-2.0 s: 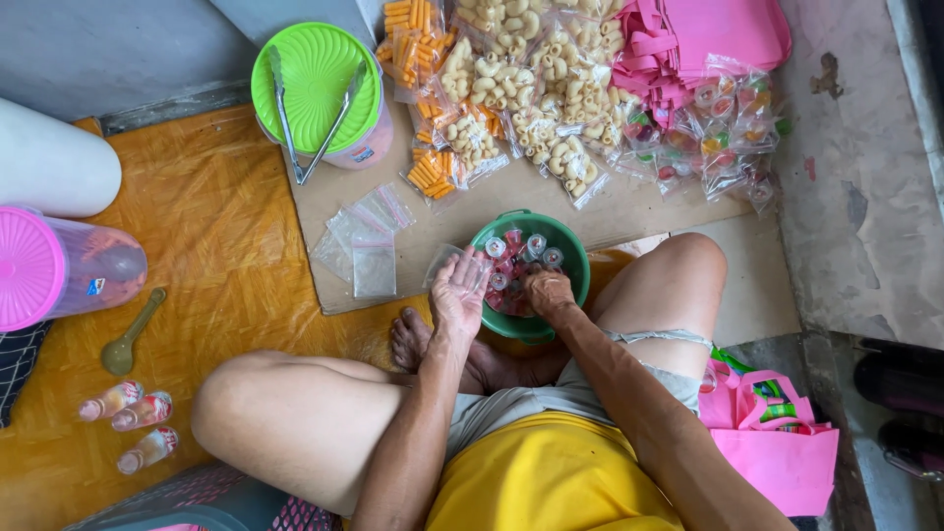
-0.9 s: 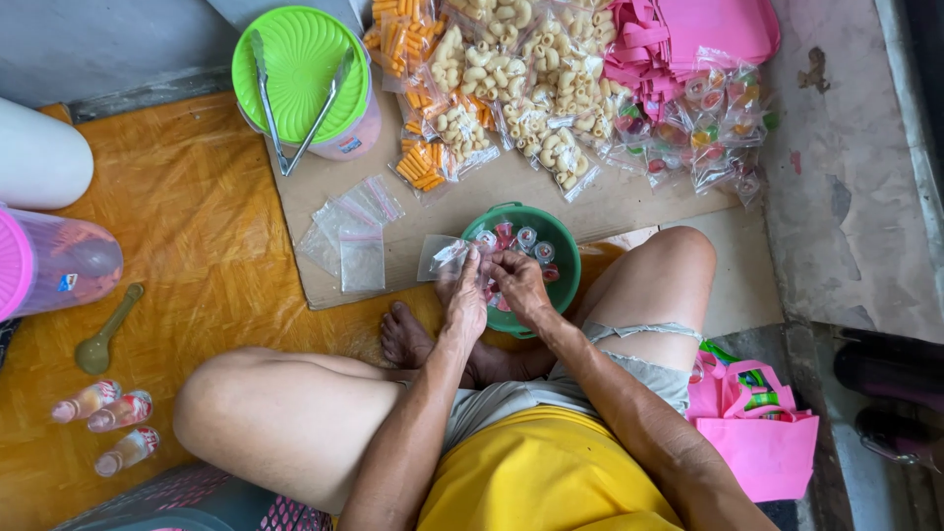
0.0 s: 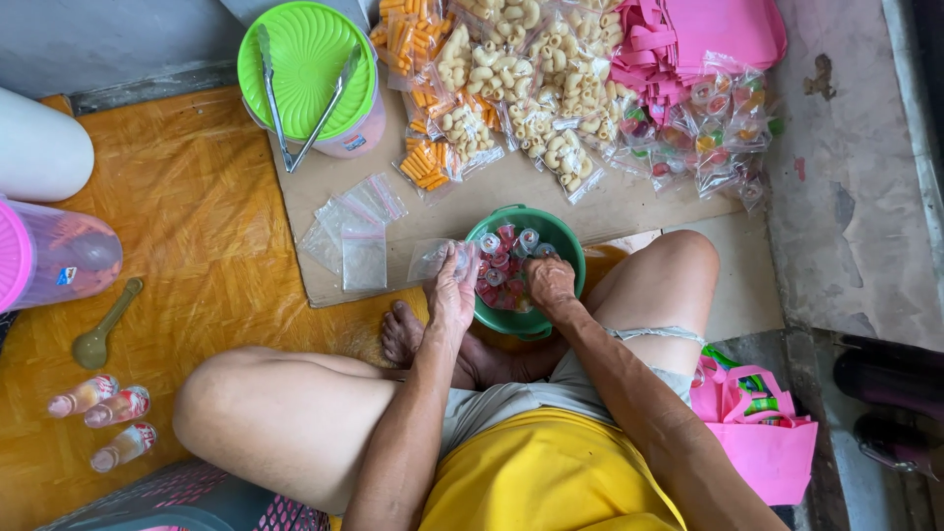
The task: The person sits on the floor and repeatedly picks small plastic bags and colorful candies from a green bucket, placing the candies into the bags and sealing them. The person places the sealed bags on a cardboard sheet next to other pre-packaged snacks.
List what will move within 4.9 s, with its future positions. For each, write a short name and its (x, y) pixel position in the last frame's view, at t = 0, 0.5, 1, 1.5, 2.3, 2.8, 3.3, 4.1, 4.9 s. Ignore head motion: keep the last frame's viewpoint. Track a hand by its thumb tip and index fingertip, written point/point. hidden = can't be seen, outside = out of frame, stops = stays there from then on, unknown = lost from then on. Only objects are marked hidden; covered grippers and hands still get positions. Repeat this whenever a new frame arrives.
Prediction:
small clear zip bag: (441, 261) (442, 260) (455, 255) (456, 250) (455, 257) (454, 261) (466, 257) (465, 255) (506, 277)
green jelly cup: hidden hidden (498, 269) (480, 265) (465, 268) (462, 270) (466, 263) (473, 253) (507, 291)
left hand: (454, 244)/(453, 243) (450, 247)/(445, 247) (472, 246)/(463, 246) (474, 241)/(464, 240) (467, 242)/(453, 239) (454, 244)/(454, 246) (480, 245)/(467, 242) (484, 246)/(479, 241) (503, 261)/(500, 249)
right hand: (531, 272)/(533, 275) (520, 285)/(520, 280) (496, 278)/(496, 263) (480, 271)/(484, 256) (527, 284)/(533, 279) (506, 269)/(510, 254) (492, 267)/(494, 257) (487, 263)/(485, 248) (522, 254)/(517, 264)

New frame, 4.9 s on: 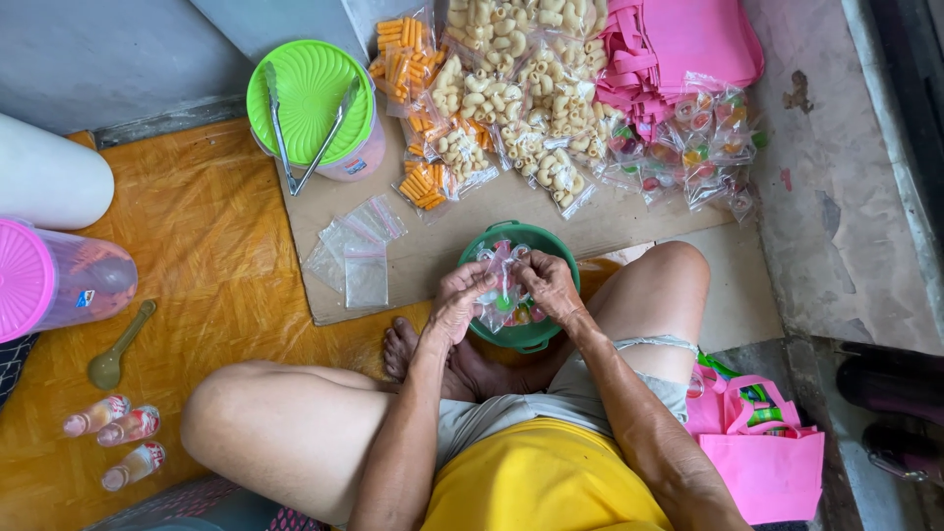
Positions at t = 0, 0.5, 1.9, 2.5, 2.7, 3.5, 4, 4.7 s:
left hand: (496, 273)/(494, 263) (491, 273)/(493, 281) (491, 269)/(493, 280) (498, 271)/(500, 280) (495, 270)/(496, 280) (483, 272)/(464, 266) (497, 273)/(497, 276) (387, 261)/(377, 262)
right hand: (515, 266)/(511, 277) (504, 281)/(520, 281) (511, 271)/(524, 260) (510, 272)/(523, 260) (516, 270)/(530, 259) (520, 270)/(535, 261) (513, 273)/(522, 259) (667, 256)/(681, 247)

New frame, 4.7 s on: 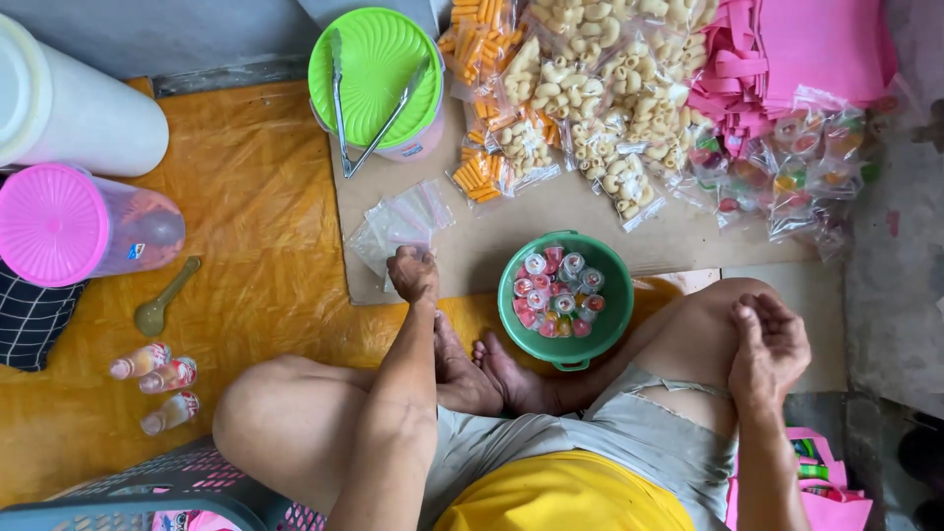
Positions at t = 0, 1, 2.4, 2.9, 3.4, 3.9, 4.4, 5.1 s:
small clear zip bag: hidden (401, 249) (547, 281) (476, 283) (480, 281) (488, 286) (504, 284) (490, 285)
green jelly cup: hidden hidden hidden hidden hidden (540, 309) (525, 297) (504, 281)
left hand: (428, 253)/(418, 253) (394, 256)/(396, 257) (556, 322)/(532, 307) (498, 275)/(500, 275) (504, 277)/(494, 279) (511, 278)/(504, 280) (541, 290)/(527, 281) (525, 276)/(517, 274)
right hand: (742, 306)/(759, 297) (722, 291)/(727, 290) (578, 283)/(568, 274) (542, 305)/(541, 291) (559, 321)/(563, 315) (530, 325)/(540, 301) (538, 304)/(543, 285) (537, 332)/(543, 321)

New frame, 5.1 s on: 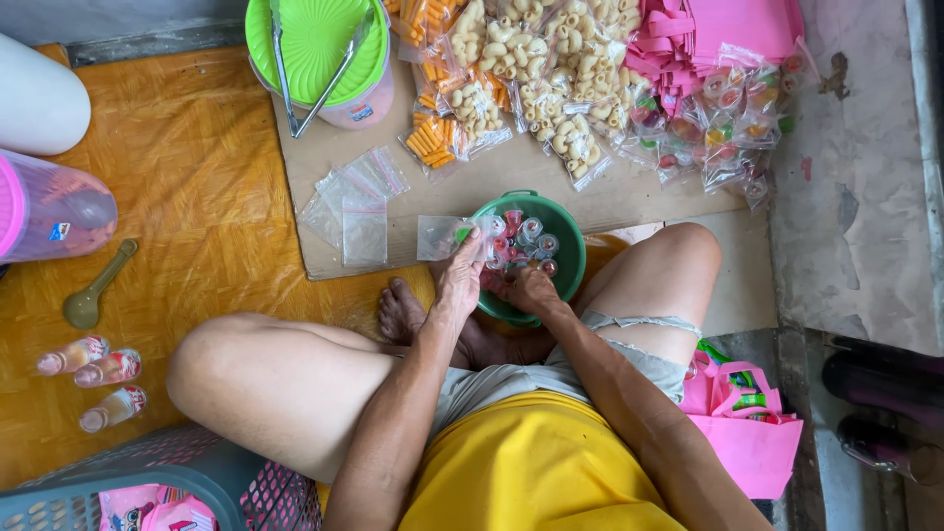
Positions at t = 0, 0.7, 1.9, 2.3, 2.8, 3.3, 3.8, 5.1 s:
small clear zip bag: (450, 239) (462, 240) (452, 240) (461, 245) (464, 238) (463, 240) (477, 236) (513, 259)
orange jelly cup: hidden (504, 247) (467, 254) (475, 259) (475, 254) (475, 249) (475, 244) (517, 261)
red jelly cup: hidden hidden hidden (504, 250) (495, 250) (488, 238) (481, 226) (500, 265)
left hand: (484, 227)/(475, 228) (484, 232)/(481, 232) (464, 222)/(467, 228) (475, 229)/(476, 238) (478, 227)/(480, 233) (479, 225)/(477, 231) (455, 214)/(472, 207) (502, 231)/(506, 236)
right hand: (499, 289)/(504, 279) (501, 248)/(516, 236) (497, 299)/(499, 294) (494, 256)/(505, 240) (495, 251)/(495, 239) (492, 250)/(482, 249) (525, 229)/(535, 229) (529, 235)/(540, 224)

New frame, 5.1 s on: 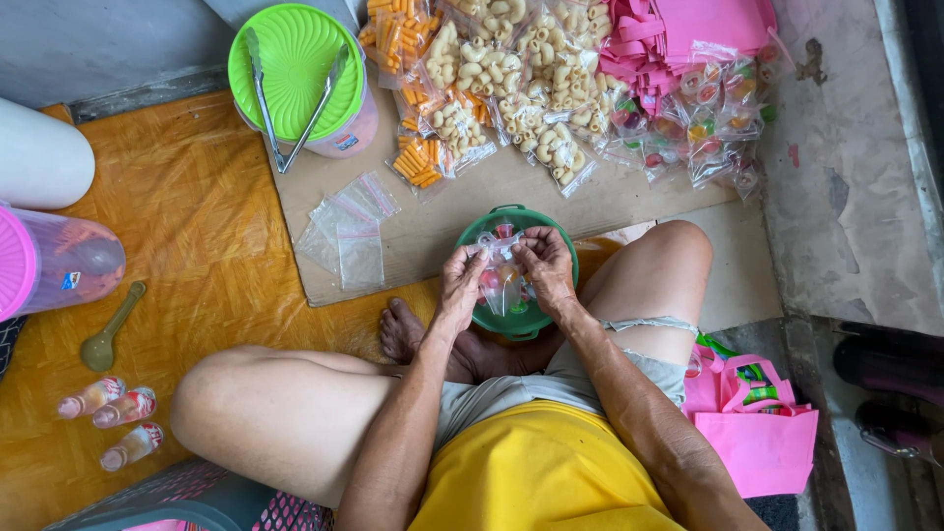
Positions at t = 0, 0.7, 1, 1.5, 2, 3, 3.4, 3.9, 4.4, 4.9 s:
small clear zip bag: (501, 271) (497, 261) (428, 265) hidden hidden hidden hidden hidden hidden hidden
small clear zip bag: hidden hidden hidden hidden hidden (329, 242) (320, 238) (346, 239) (465, 241) (450, 252)
left hand: (487, 246)/(492, 250) (493, 252)/(485, 249) (429, 270)/(425, 263) unknown
right hand: (516, 247)/(527, 234) (519, 239)/(499, 256) (503, 280)/(512, 278) (516, 277)/(521, 278) (505, 288)/(522, 280) (510, 289)/(518, 273) (497, 289)/(513, 269) (420, 253)/(420, 230) (503, 253)/(511, 244) (493, 269)/(497, 256)

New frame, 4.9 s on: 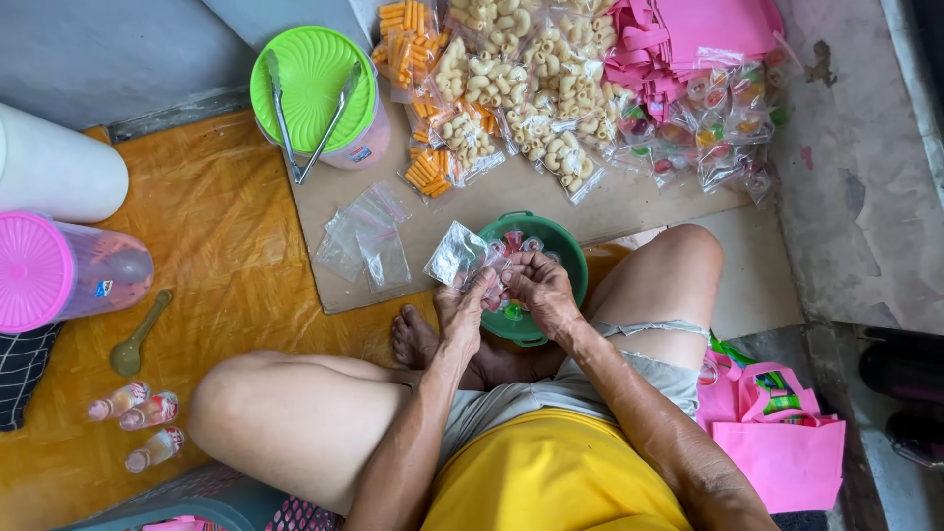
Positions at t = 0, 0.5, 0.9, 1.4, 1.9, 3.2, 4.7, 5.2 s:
small clear zip bag: (460, 258) (461, 268) (444, 273) (441, 276) (450, 276) (449, 269) (461, 272) (464, 269)
green jelly cup: (513, 311) (513, 311) (511, 303) (507, 292) (503, 281) (466, 262) stops
left hand: (497, 267)/(491, 271) (486, 267)/(481, 270) (460, 261)/(461, 272) (457, 262)/(458, 274) (465, 265)/(465, 273) (465, 258)/(459, 257) (481, 262)/(461, 256) (492, 263)/(470, 254)
right hand: (502, 274)/(506, 261) (499, 275)/(503, 263) (508, 305)/(525, 296) (509, 309)/(528, 293) (498, 289)/(505, 276) (490, 304)/(494, 299) (494, 267)/(505, 253) (493, 273)/(494, 267)

